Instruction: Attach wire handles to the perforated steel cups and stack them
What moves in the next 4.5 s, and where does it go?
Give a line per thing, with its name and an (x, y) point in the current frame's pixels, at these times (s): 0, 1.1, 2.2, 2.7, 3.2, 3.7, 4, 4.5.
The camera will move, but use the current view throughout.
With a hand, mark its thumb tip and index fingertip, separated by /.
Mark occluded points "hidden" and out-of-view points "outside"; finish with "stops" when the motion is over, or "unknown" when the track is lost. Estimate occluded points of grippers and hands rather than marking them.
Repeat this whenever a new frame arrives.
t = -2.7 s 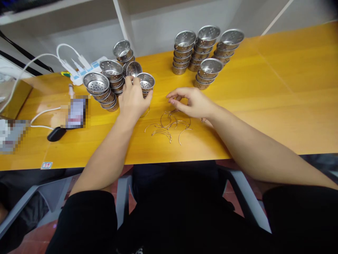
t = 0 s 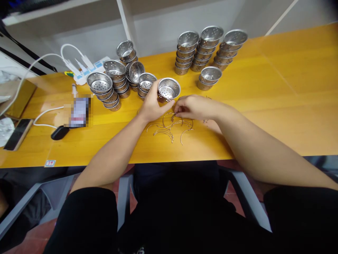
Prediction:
perforated steel cup: (168, 90) (164, 88) (168, 92) (171, 96) (173, 98) (168, 96) stops
curved wire handle: (174, 114) hidden (178, 86) (175, 91) (175, 97) (171, 100) stops
left hand: (173, 99)/(166, 78) (171, 97)/(160, 73) (173, 105)/(166, 82) (178, 110)/(172, 88) (182, 114)/(174, 89) (177, 110)/(173, 92) stops

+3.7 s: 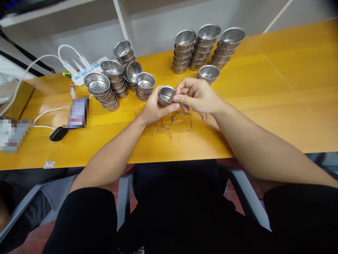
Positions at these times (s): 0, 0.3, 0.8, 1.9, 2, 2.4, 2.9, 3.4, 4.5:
perforated steel cup: (166, 96) (167, 96) (167, 95) (166, 92) (165, 93) (166, 92) (168, 92) (177, 76) (147, 77)
curved wire handle: (168, 99) (168, 99) (168, 98) (168, 91) (168, 92) (166, 92) (168, 92) hidden hidden
left hand: (175, 109)/(171, 91) (176, 109)/(171, 91) (175, 108)/(171, 91) (173, 103)/(165, 80) (172, 103)/(165, 81) (172, 105)/(166, 80) (172, 107)/(164, 78) (177, 109)/(173, 96) (175, 107)/(175, 99)
right hand: (172, 103)/(177, 97) (171, 103)/(178, 95) (170, 103)/(177, 95) (171, 97)/(168, 95) (171, 97)/(168, 96) (168, 100)/(165, 97) (169, 109)/(166, 79) (176, 92)/(178, 59) (142, 94)/(141, 61)

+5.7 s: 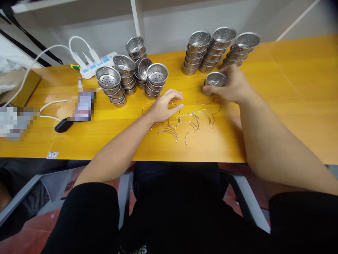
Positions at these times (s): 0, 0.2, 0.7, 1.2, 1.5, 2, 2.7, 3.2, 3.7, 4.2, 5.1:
perforated steel cup: (215, 80) (216, 80) (219, 76) (184, 92) (182, 95) (180, 95) (182, 95) (182, 94) (180, 92) (178, 92) (177, 95)
left hand: (180, 107)/(182, 101) (179, 106)/(182, 101) (179, 106)/(181, 100) (180, 105)/(179, 83) (184, 108)/(181, 84) (183, 107)/(179, 86) (184, 107)/(179, 87) (184, 106)/(179, 87) (180, 106)/(175, 82) (175, 111)/(175, 83) (181, 111)/(177, 83)
right hand: (203, 91)/(217, 74) (203, 91)/(219, 73) (205, 87)/(220, 65) (177, 108)/(184, 62) (178, 110)/(181, 67) (199, 118)/(202, 113) (186, 118)/(188, 116) (188, 117)/(186, 119) (188, 114)/(189, 115) (190, 109)/(185, 112) (189, 106)/(186, 110)

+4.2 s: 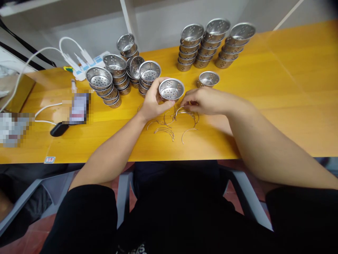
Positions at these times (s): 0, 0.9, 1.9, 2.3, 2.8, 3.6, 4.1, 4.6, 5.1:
perforated steel cup: (171, 90) (170, 94) (170, 94) (168, 92) (170, 94) (173, 97) (174, 99) (175, 99) (172, 98)
curved wire handle: (182, 108) (184, 105) (185, 99) (188, 92) (187, 78) (179, 88) (178, 92) (175, 100) (173, 100)
left hand: (170, 110)/(169, 81) (177, 109)/(171, 81) (179, 110)/(172, 86) (177, 110)/(170, 82) (178, 110)/(172, 82) (180, 114)/(172, 89) (182, 116)/(174, 91) (186, 112)/(175, 92) (182, 112)/(175, 94)
right hand: (186, 107)/(181, 110) (185, 104)/(182, 108) (186, 106)/(184, 105) (184, 97)/(188, 94) (187, 79)/(185, 79) (173, 93)/(182, 93) (173, 96)/(181, 96) (171, 96)/(178, 94) (177, 102)/(183, 97)

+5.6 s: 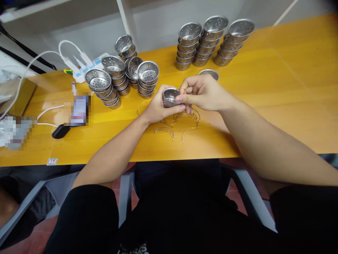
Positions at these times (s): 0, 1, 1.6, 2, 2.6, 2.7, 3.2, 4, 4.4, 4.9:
perforated steel cup: (171, 97) (170, 91) (171, 92) (171, 91) (175, 90) (179, 82) (151, 58) (149, 69) stops
perforated steel cup: (209, 75) (209, 75) (209, 75) (209, 75) (209, 75) (209, 75) (209, 75) (209, 75) (209, 75) (200, 81)
curved wire handle: (171, 99) (175, 90) (171, 91) (172, 91) (175, 90) (178, 82) hidden hidden hidden hidden
left hand: (181, 112)/(175, 93) (178, 104)/(170, 79) (179, 104)/(172, 81) (177, 104)/(173, 82) (179, 106)/(171, 78) (179, 106)/(173, 81) (178, 102)/(176, 93) (178, 102)/(178, 94) (177, 101)/(177, 95) (175, 100)/(176, 95)
right hand: (173, 106)/(183, 99) (176, 98)/(177, 91) (177, 105)/(170, 99) (176, 105)/(169, 87) (168, 105)/(167, 73) (170, 97)/(171, 64) (143, 80)/(131, 37) (138, 87)/(134, 53) (176, 58)/(174, 41) (197, 91)/(197, 90)

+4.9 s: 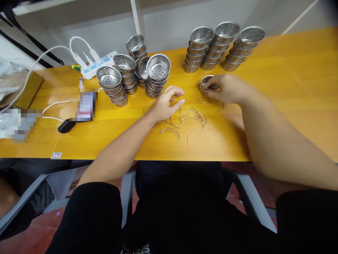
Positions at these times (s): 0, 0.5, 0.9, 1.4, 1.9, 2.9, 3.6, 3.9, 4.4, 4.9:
perforated steel cup: (209, 84) (187, 88) (183, 95) (184, 95) (184, 94) (183, 92) (183, 95) (181, 97) stops
curved wire handle: hidden hidden hidden hidden (188, 110) (191, 109) (198, 88) (198, 85) (196, 83) (196, 82)
left hand: (182, 101)/(184, 96) (184, 104)/(182, 82) (182, 106)/(182, 87) (182, 106)/(182, 87) (185, 104)/(182, 86) (186, 103)/(180, 82) (187, 108)/(182, 85) (189, 111)/(184, 87) (187, 108)/(181, 83) (188, 112)/(183, 87)
right hand: (204, 93)/(204, 93) (185, 103)/(186, 100) (193, 97)/(196, 91) (192, 114)/(191, 113) (194, 111)/(194, 110) (192, 110)/(192, 111) (193, 96)/(198, 91) (192, 93)/(198, 87) (191, 86)/(201, 87) (191, 86)/(202, 86)

